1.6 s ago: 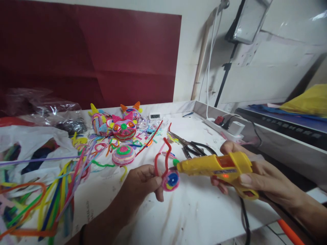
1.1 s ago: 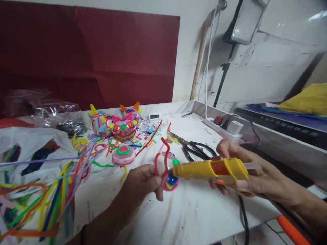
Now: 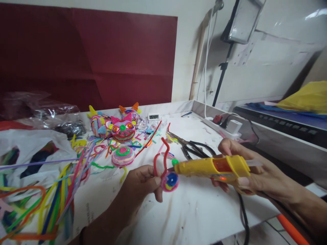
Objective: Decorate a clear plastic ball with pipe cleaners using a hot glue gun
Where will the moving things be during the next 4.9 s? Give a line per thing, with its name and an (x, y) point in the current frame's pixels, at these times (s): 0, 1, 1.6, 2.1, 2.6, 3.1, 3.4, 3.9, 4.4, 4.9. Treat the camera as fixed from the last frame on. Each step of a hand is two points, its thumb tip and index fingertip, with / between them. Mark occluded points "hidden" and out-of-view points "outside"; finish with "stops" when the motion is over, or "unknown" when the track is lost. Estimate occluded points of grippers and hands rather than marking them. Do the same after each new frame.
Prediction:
yellow hot glue gun: (222, 169) (230, 174) (229, 182) (229, 186) (228, 184) (228, 182) (228, 181) (186, 179) (173, 192) (179, 197)
clear plastic ball with blue eyes and pipe cleaner face: (169, 171) (171, 175) (171, 178) (171, 178) (172, 179) (172, 180) (174, 181) (153, 157) (155, 157) (160, 168)
left hand: (163, 179)/(162, 181) (164, 181)/(163, 186) (165, 183)/(163, 187) (166, 184)/(164, 187) (166, 185)/(164, 187) (166, 187)/(164, 189) (167, 189)/(166, 191) (147, 166)/(148, 169) (148, 167)/(148, 168) (156, 173)/(154, 175)
right hand: (238, 182)/(226, 159) (250, 198)/(232, 166) (253, 201)/(234, 171) (249, 203)/(233, 173) unknown

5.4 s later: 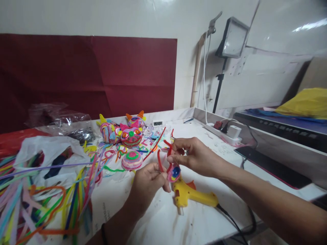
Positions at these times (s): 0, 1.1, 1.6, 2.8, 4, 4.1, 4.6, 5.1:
clear plastic ball with blue eyes and pipe cleaner face: (172, 167) (169, 167) (162, 167) stops
left hand: (168, 174)/(166, 175) (165, 172)/(164, 170) (161, 167)/(157, 169) (162, 170)/(157, 176) (161, 170)/(155, 175) stops
right hand: (168, 158)/(174, 163) (165, 158)/(170, 161) (159, 160)/(164, 163) (162, 163)/(158, 164) (166, 159)/(163, 163) (167, 157)/(164, 163) (165, 161)/(164, 163) (164, 159)/(162, 159)

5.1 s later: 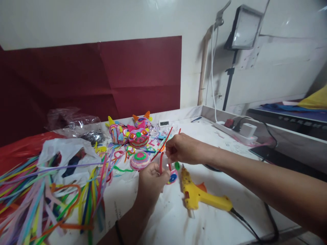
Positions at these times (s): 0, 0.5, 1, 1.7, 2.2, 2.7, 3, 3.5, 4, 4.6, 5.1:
clear plastic ball with blue eyes and pipe cleaner face: (172, 170) (173, 169) (173, 168) (167, 166) (166, 165) (165, 162) (167, 162) (168, 164) (169, 167) stops
left hand: (169, 171)/(162, 175) (168, 170)/(163, 175) (169, 168)/(163, 175) (155, 158)/(157, 170) (156, 159)/(159, 162) (159, 159)/(162, 163) (163, 161)/(164, 164) (165, 163)/(160, 156) (171, 169)/(165, 164) stops
right hand: (172, 159)/(171, 160) (172, 159)/(171, 160) (170, 159)/(170, 155) (167, 157)/(167, 155) (166, 157)/(166, 152) (169, 157)/(172, 154) (171, 157)/(170, 153) (170, 158)/(168, 155) (169, 163)/(167, 160) stops

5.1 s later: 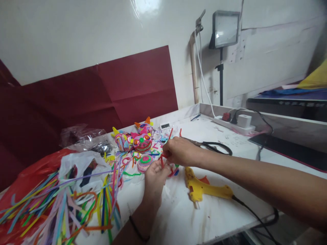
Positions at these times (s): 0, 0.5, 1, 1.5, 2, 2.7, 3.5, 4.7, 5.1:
yellow hot glue gun: (200, 188) (195, 186) (195, 185) (202, 164) (198, 161) (199, 161) (199, 160) (201, 161) (199, 163)
clear plastic ball with blue eyes and pipe cleaner face: (172, 167) (168, 163) (166, 162) (168, 161) (170, 164) (170, 164) (171, 163) stops
left hand: (172, 165)/(167, 164) (168, 163)/(163, 163) (166, 162)/(163, 163) (167, 162)/(166, 163) stops
right hand: (171, 160)/(167, 160) (206, 189)/(197, 182) (208, 193)/(199, 188) (208, 170)/(201, 165) (203, 166)/(195, 167) (204, 165)/(197, 166) (206, 166)/(200, 162) (205, 165)/(203, 156) (205, 169)/(204, 161)

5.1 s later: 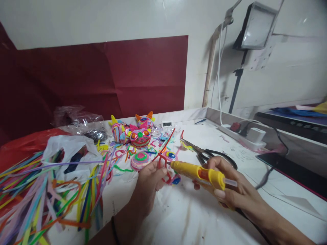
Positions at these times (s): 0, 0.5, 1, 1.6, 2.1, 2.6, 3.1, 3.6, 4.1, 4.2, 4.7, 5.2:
yellow hot glue gun: (206, 176) (208, 175) (186, 189) (190, 193) stops
clear plastic ball with blue eyes and pipe cleaner face: (171, 169) (169, 168) (162, 162) (165, 157) (164, 156) (155, 153) (153, 152) (157, 151) (162, 153) (161, 153) (161, 158) (162, 159)
left hand: (168, 168)/(166, 166) (167, 169)/(163, 168) (162, 166)/(156, 165) (165, 168)/(160, 166) (166, 169)/(160, 166) (157, 163)/(151, 161) (144, 157)/(147, 163) (148, 155)/(150, 152) (158, 160)/(155, 162) (159, 161)/(156, 162) (158, 157)/(156, 159) (158, 156)/(157, 159)
right hand: (214, 187)/(211, 174) (217, 187)/(219, 171) (197, 199)/(191, 195) (166, 162)/(171, 155) (162, 165)/(173, 151) (151, 160)/(165, 144) (148, 158)/(164, 143) (154, 158)/(166, 143) (160, 160)/(170, 144) (162, 160)/(170, 145) (162, 165)/(168, 147) (163, 165)/(169, 148)

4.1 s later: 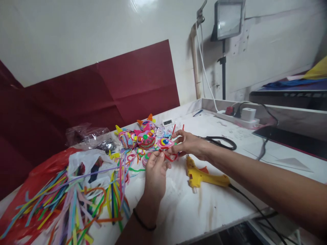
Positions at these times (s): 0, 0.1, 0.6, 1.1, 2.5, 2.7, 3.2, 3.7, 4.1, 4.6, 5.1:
clear plastic ball with blue eyes and pipe cleaner face: (167, 147) (166, 147) (167, 152) (168, 152) (166, 151) (165, 151) (161, 148) (169, 133) (173, 133) (175, 140) (177, 141)
left hand: (165, 153)/(162, 155) (166, 153)/(163, 155) (164, 151)/(163, 153) (164, 150)/(164, 154) (161, 152)/(162, 155) (159, 152)/(160, 155) (151, 152)/(155, 153) (158, 136)/(159, 142) (166, 138)/(166, 146) (170, 143)/(167, 151) (170, 141)/(172, 149)
right hand: (167, 153)/(172, 139) (168, 152)/(172, 139) (169, 157)/(171, 142) (170, 157)/(172, 142) (168, 156)/(170, 142) (169, 157)/(170, 143) (177, 148)/(177, 145) (179, 138)/(181, 142) (182, 136)/(187, 137) (186, 137)/(186, 140) (186, 139)/(187, 143)

